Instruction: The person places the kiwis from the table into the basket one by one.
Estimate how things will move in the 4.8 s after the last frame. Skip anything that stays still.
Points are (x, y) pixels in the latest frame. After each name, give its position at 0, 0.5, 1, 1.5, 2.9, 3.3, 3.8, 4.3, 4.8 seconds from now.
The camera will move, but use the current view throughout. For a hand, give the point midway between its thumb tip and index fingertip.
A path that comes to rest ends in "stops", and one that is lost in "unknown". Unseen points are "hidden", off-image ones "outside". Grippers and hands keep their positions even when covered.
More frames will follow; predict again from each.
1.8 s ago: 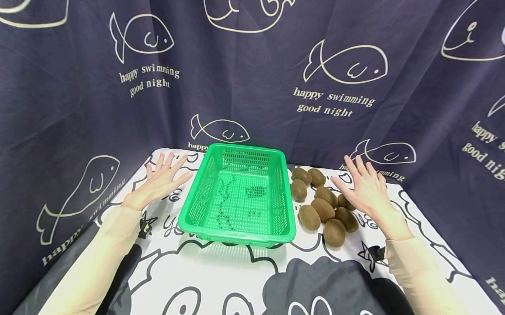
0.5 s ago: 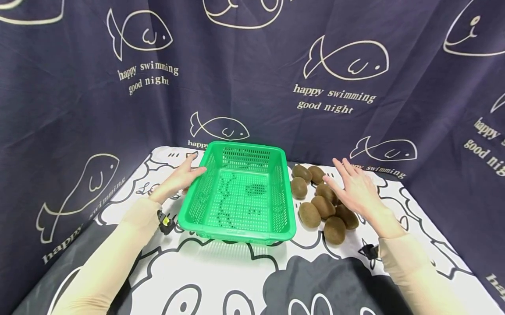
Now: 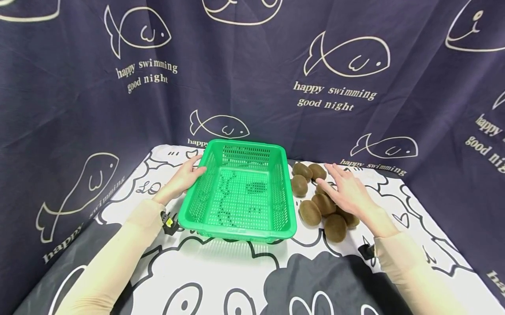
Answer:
brown kiwi: (310, 213) (310, 213) (308, 211) (308, 213) (310, 177) (302, 176) (289, 181) (271, 192) (265, 202)
right hand: (327, 172) (311, 201) (307, 211) (311, 216) (310, 178) (303, 177) (288, 180) (270, 193) (264, 205)

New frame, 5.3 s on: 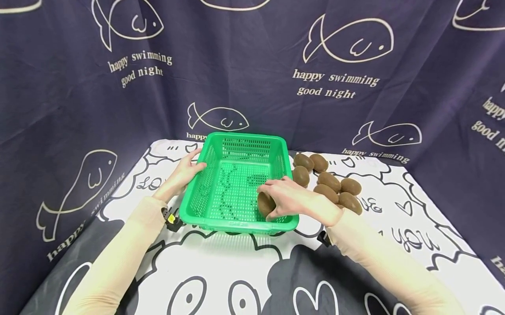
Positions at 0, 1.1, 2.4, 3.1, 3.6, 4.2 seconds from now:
brown kiwi: (336, 221) (336, 221) (332, 216) (319, 181) (312, 179) (296, 178)
right hand: (267, 207) (319, 188) (332, 216) (321, 180) (313, 178) (295, 178)

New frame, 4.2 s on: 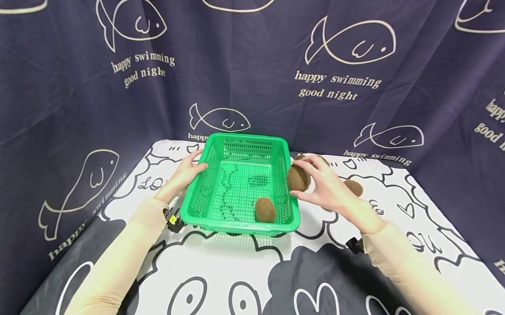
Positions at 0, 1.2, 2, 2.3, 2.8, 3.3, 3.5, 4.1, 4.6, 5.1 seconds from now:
brown kiwi: (297, 179) (273, 195) (258, 204) (221, 209) stops
right hand: (297, 178) (271, 198) (256, 206) (255, 206) (297, 183) (323, 189) (325, 194) (324, 197) (327, 199) (328, 200)

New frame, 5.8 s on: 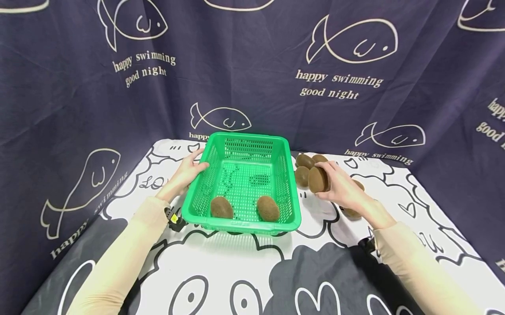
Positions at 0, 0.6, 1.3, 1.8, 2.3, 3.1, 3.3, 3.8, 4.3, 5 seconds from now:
brown kiwi: (318, 180) (314, 172) (305, 172) (296, 171) (284, 175) (264, 193) (260, 198) (257, 204) (245, 212) (245, 212)
right hand: (321, 180) (318, 172) (307, 172) (297, 172) (285, 176) (265, 195) (261, 200) (256, 208) (257, 211) (323, 180)

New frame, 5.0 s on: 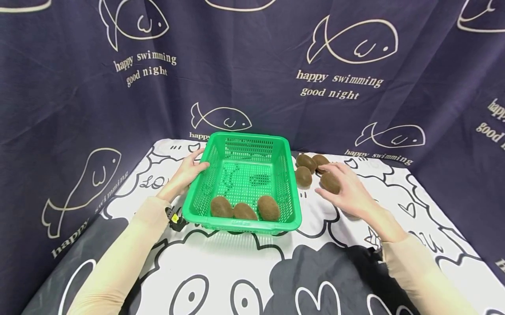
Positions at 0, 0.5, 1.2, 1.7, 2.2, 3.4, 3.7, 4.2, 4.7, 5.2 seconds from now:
brown kiwi: (353, 206) (353, 206) (351, 205) (350, 205) (346, 204) (336, 190) (334, 185) (329, 183) (321, 180) (314, 177)
right hand: (324, 180) (355, 187) (356, 194) (357, 197) (350, 201) (337, 190) (335, 185) (330, 184) (322, 181) (315, 178)

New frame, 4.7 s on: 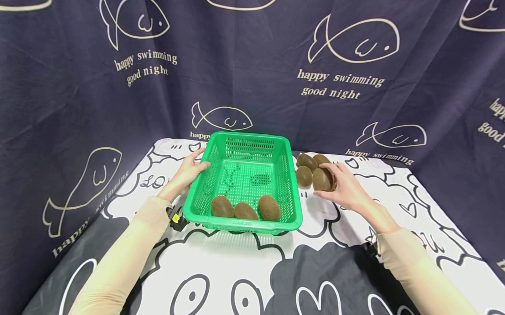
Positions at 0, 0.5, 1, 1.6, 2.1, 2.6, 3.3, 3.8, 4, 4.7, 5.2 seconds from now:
brown kiwi: (322, 180) (315, 177) (311, 175) (306, 170) (294, 169) (279, 176) (274, 183) (264, 168) stops
right hand: (323, 181) (316, 178) (312, 175) (306, 171) (293, 170) (278, 176) (272, 187) (289, 168) (304, 165) (311, 176) (307, 177)

